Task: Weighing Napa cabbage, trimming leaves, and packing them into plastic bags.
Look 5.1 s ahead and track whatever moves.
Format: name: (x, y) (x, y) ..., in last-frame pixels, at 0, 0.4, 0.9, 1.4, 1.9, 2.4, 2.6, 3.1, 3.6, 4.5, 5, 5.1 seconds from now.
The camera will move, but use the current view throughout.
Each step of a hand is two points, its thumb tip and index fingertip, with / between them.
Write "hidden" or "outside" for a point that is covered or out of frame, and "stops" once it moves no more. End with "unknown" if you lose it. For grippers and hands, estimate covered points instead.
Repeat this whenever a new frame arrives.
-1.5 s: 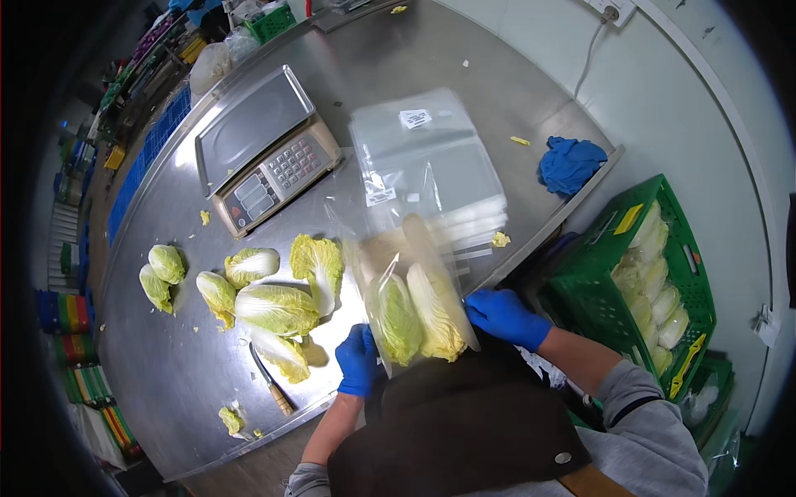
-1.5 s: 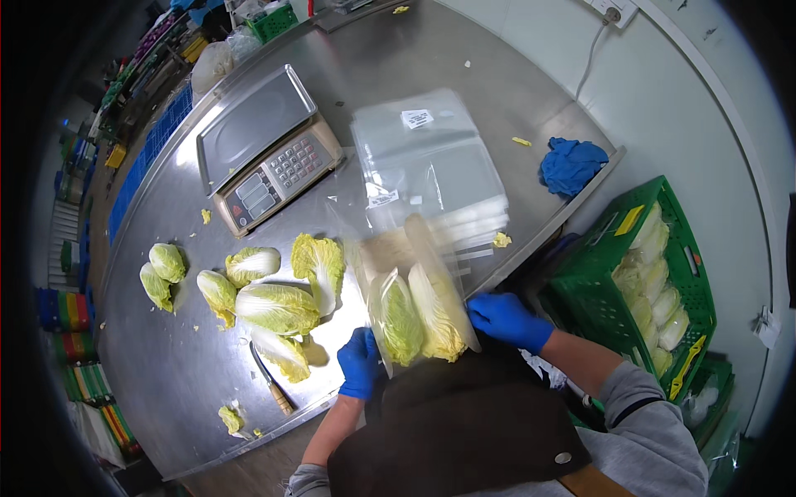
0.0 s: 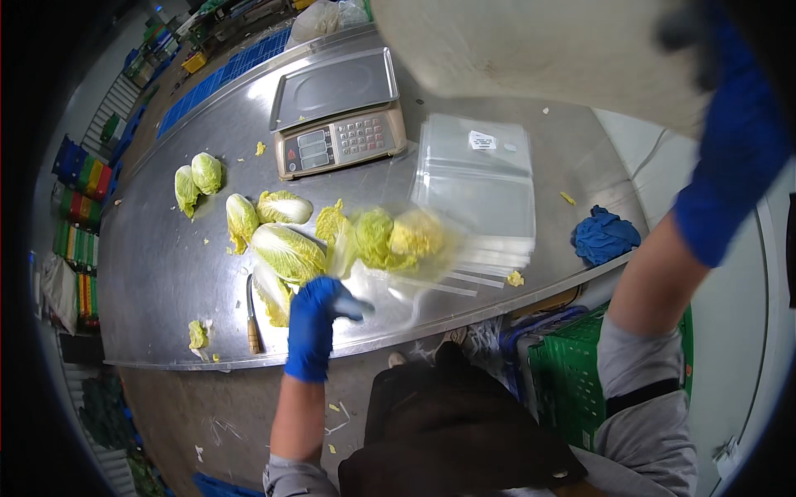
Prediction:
green napa cabbage: (372, 237) (380, 276) (382, 291) (382, 291) (382, 291) (381, 299) (382, 305) (380, 306) (379, 307) (376, 295) (357, 318) (349, 319)
pale yellow napa cabbage: (417, 235) (424, 278) (425, 298) (425, 298) (425, 298) (425, 303) (428, 306) (427, 306) (427, 307) (423, 308) (394, 309) (390, 315)
clear labelled plastic bag: (392, 251) (404, 295) (405, 314) (404, 315) (403, 313) (403, 309) (407, 307) (405, 307) (405, 307) (408, 307) (390, 314) (384, 319)
stained translucent plastic sheet: (547, 50) (490, 198) stops
thin white adhesive backing strip: hidden (411, 380) (406, 394) (431, 394) hidden hidden hidden hidden hidden hidden hidden hidden
left hand: (332, 284)/(346, 293) (368, 378)/(374, 384) (353, 386)/(363, 392) (345, 380)/(358, 386) (329, 361)/(325, 346) (349, 364)/(355, 360) (344, 323)/(349, 326) (341, 335)/(342, 333) (347, 339)/(341, 318) (397, 339)/(393, 304) (330, 301)/(348, 287) (328, 295)/(355, 288)

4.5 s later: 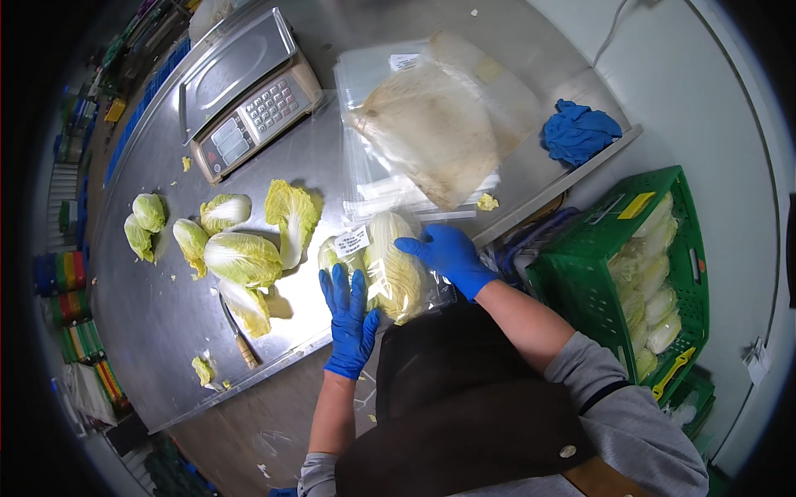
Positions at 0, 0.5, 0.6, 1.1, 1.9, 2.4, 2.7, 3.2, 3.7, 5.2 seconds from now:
green napa cabbage: (343, 267) (330, 299) (321, 305) (505, 291) (668, 262) (642, 251) (672, 265) hidden hidden hidden
pale yellow napa cabbage: (396, 266) (362, 280) (358, 288) (342, 359) (682, 292) (657, 277) (678, 287) hidden hidden hidden
clear labelled plastic bag: (379, 270) (360, 285) (355, 293) (342, 337) (675, 276) (650, 264) (674, 277) hidden hidden hidden
stained translucent plastic sheet: (429, 130) (429, 130) (429, 130) (429, 130) (429, 130) (429, 130) (429, 130) (429, 130) (399, 149) (298, 159)
leafy napa cabbage: (139, 237) (139, 237) (139, 237) (139, 237) (139, 237) (139, 237) (139, 237) (139, 237) (139, 237) (144, 257)
left hand: (378, 308)/(361, 273) (297, 291)/(313, 268) (294, 286)/(320, 267) (395, 307)/(441, 337) (603, 326)/(597, 344) (573, 307)/(570, 317) (559, 308)/(553, 312) (387, 250)/(364, 234) (370, 203)/(363, 187) (139, 269)/(145, 260)
right hand: (399, 245)/(430, 251) (375, 251)/(376, 257) (371, 268)/(369, 268) (432, 484)/(430, 487) (694, 301)/(682, 280) (665, 280)/(665, 288) (626, 224)/(659, 201) (654, 229)/(679, 208) (436, 241)/(419, 208) (155, 208)/(165, 209)

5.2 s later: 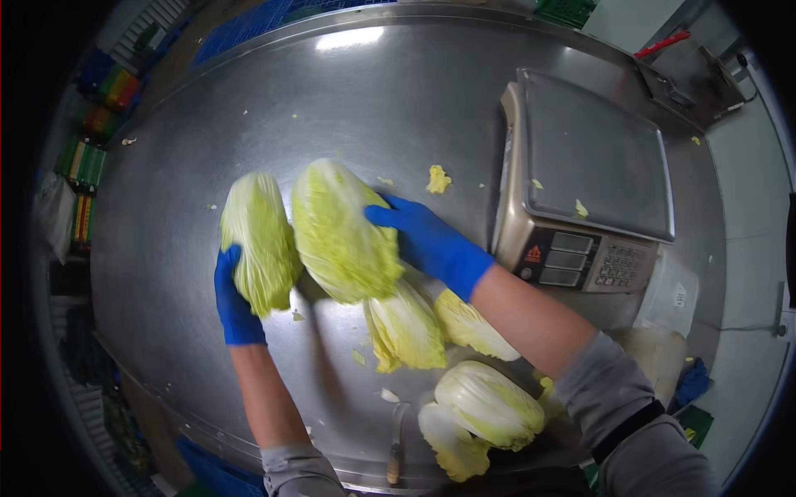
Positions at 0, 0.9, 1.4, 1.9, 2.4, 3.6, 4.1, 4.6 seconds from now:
leafy napa cabbage: (260, 242) (294, 316) (573, 178) (588, 175) (585, 176) (518, 227) (539, 329) (475, 402)
plump light green napa cabbage: (345, 231) (567, 328) (662, 200) (693, 213) (673, 205) (659, 201) stops
left hand: (235, 251)/(246, 230) (294, 304)/(252, 284) (605, 161)/(557, 114) (582, 72)/(471, 23) (606, 143)/(522, 71) (516, 234)/(488, 177) (557, 379)/(521, 279) (471, 404)/(485, 364)
right hand: (367, 211)/(356, 202) (595, 321)/(567, 294) (679, 193)/(663, 175) (710, 211)/(689, 190) (693, 192)/(671, 176) (661, 247)/(645, 191) (577, 372)/(602, 282) (616, 352)/(645, 286)

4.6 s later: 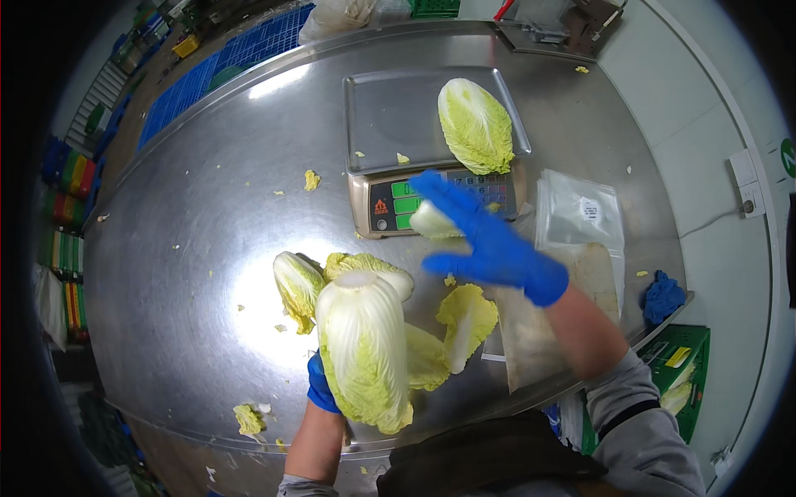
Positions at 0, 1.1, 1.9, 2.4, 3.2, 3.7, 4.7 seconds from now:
leafy napa cabbage: (364, 348) (392, 332) (362, 382) (398, 348) (370, 395) (398, 347) (364, 208)
green outer cabbage leaf: (438, 221) (460, 242) (460, 242) hidden hidden hidden hidden
broad green cabbage leaf: hidden hidden (425, 263) (477, 236) stops
left hand: (330, 333)/(357, 310) (371, 339)/(364, 286) (373, 351)/(393, 337) (353, 335)/(366, 290) (325, 353)/(404, 342) (388, 362)/(378, 307) (326, 190)/(350, 180)
right hand: (427, 254)/(422, 188) (394, 313)/(394, 267) (441, 298)/(405, 266) (413, 334)/(394, 279) (448, 305)/(418, 258) (414, 336)/(401, 273) (441, 165)/(461, 105)

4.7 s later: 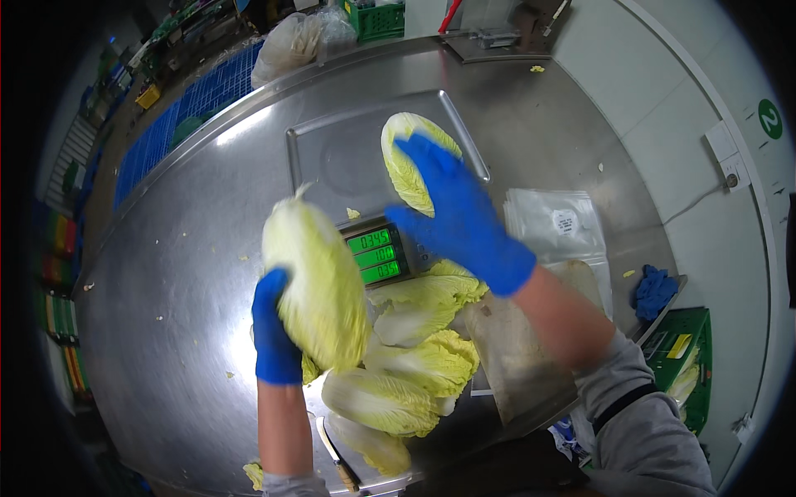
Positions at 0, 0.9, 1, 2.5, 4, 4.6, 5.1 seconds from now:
leafy napa cabbage: (317, 283) (365, 191) (365, 191) (383, 189) (383, 189) (383, 189) (543, 322)
plump light green napa cabbage: (417, 158) (417, 170) (418, 169) (338, 364) (343, 354) (314, 450) (490, 390)
left hand: (277, 269)/(304, 246) (346, 156)/(315, 161) (353, 160)/(320, 163) (360, 387)/(298, 333) (322, 381)/(317, 334) (277, 450)/(300, 415) (486, 408)/(463, 369)
right hand: (390, 222)/(403, 148) (402, 163)/(435, 115) (399, 165)/(433, 120) (429, 383)/(422, 308) (388, 381)/(368, 323) (380, 288)/(385, 210) (549, 339)/(548, 267)

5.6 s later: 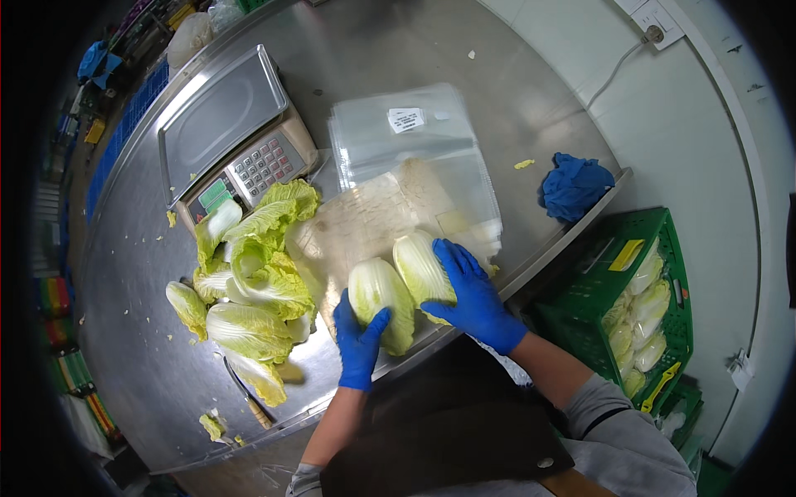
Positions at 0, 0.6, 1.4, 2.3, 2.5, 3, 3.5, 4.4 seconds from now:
stained translucent plastic sheet: (386, 230) (373, 240) (459, 306) (446, 291) (450, 291) (443, 297) (398, 289) (402, 290)
leafy napa cabbage: (425, 273) (427, 293) (505, 371) (512, 328) (514, 329) (500, 333) (454, 327) (444, 340)
plump light green napa cabbage: (382, 303) (385, 311) (454, 387) (475, 367) (477, 368) (459, 366) (406, 360) (405, 363)
clear labelled plastic bag: (408, 143) (408, 143) (408, 143) (422, 169) (430, 173) (432, 215) (394, 254) (409, 256)
left hand: (386, 315)/(353, 290) (336, 289)/(346, 285) (449, 326)/(410, 276) (397, 222)/(399, 218) (405, 222)/(404, 221) (424, 267)/(420, 248) (363, 323)/(385, 309) (363, 338)/(376, 327)
right hand: (434, 300)/(445, 247) (397, 245)/(416, 222) (475, 297)/(470, 276) (458, 287)/(448, 269) (462, 286)/(452, 272) (449, 278)/(444, 263) (400, 265)/(404, 253) (450, 337)/(452, 291)

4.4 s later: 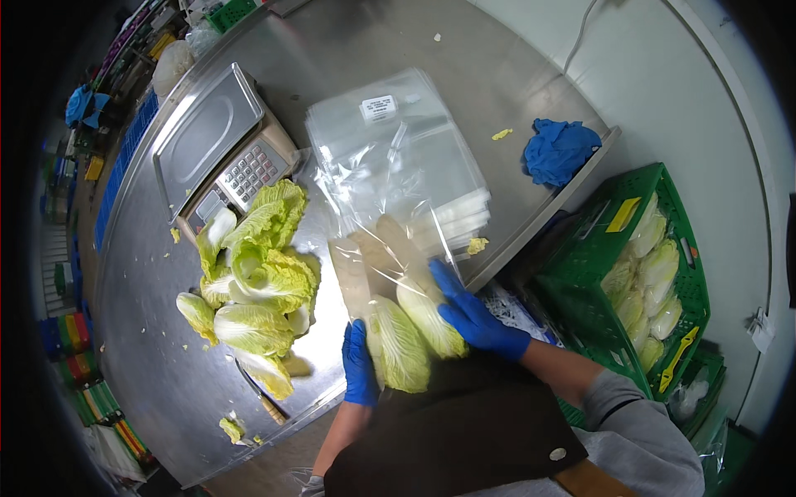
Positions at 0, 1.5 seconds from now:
stained translucent plastic sheet: (386, 271) (404, 250)
plump light green napa cabbage: (398, 344) (396, 322)
clear labelled plastic bag: (386, 236) (410, 244)
left hand: (356, 323)/(370, 312) (356, 301)/(371, 301)
right hand: (439, 313)/(437, 267) (464, 294)/(468, 288)

